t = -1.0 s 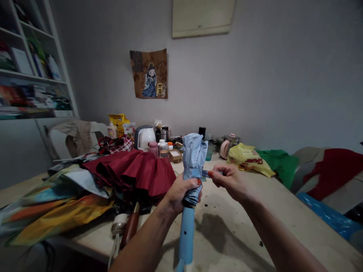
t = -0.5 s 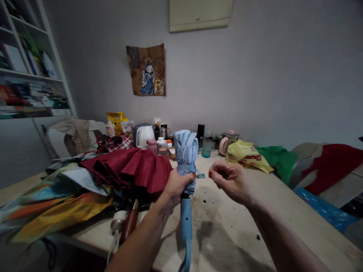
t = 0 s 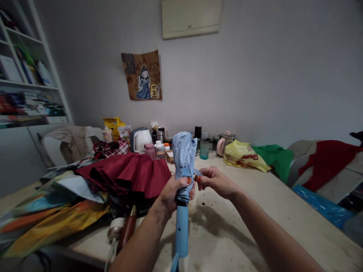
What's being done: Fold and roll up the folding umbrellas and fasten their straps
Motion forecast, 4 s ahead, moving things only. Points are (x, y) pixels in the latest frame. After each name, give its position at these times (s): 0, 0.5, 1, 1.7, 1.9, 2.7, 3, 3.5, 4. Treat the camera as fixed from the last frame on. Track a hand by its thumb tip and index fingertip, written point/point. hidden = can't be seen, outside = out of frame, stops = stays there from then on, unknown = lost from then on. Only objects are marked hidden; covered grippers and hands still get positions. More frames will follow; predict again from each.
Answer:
light blue folding umbrella: (183, 189) (181, 185) (181, 183) (189, 186) (197, 197) (212, 197) (216, 198) (219, 191) (220, 189)
left hand: (191, 182)/(192, 181) (192, 179)/(188, 178) (198, 180)/(191, 173) (201, 190)/(193, 180) (205, 207)/(209, 195) (218, 209)/(215, 194) (215, 209)/(209, 188) (215, 212)/(216, 198) (223, 209)/(215, 200)
right hand: (196, 178)/(198, 183) (202, 165)/(210, 179) (195, 178)/(200, 186) (195, 195)/(199, 196) (223, 163)/(228, 155) (249, 144)/(229, 140) (212, 159)/(219, 149) (228, 150)/(244, 140) (217, 162)/(212, 158)

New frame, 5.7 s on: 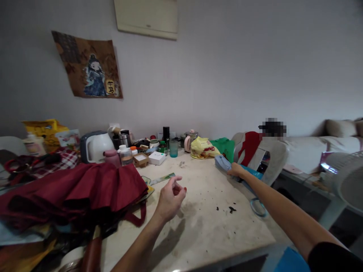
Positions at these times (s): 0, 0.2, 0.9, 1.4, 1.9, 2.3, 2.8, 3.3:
maroon folding umbrella with brown handle: (88, 196) (88, 196) (88, 196) (92, 196) (121, 177) (143, 179) (152, 181) (164, 185)
left hand: (185, 188)/(182, 180) (186, 190)/(184, 183) (181, 196)/(178, 188) (102, 239)/(100, 216) (72, 180)/(85, 164) (120, 170)/(134, 162) (116, 168)/(116, 163) (121, 152)/(113, 140)

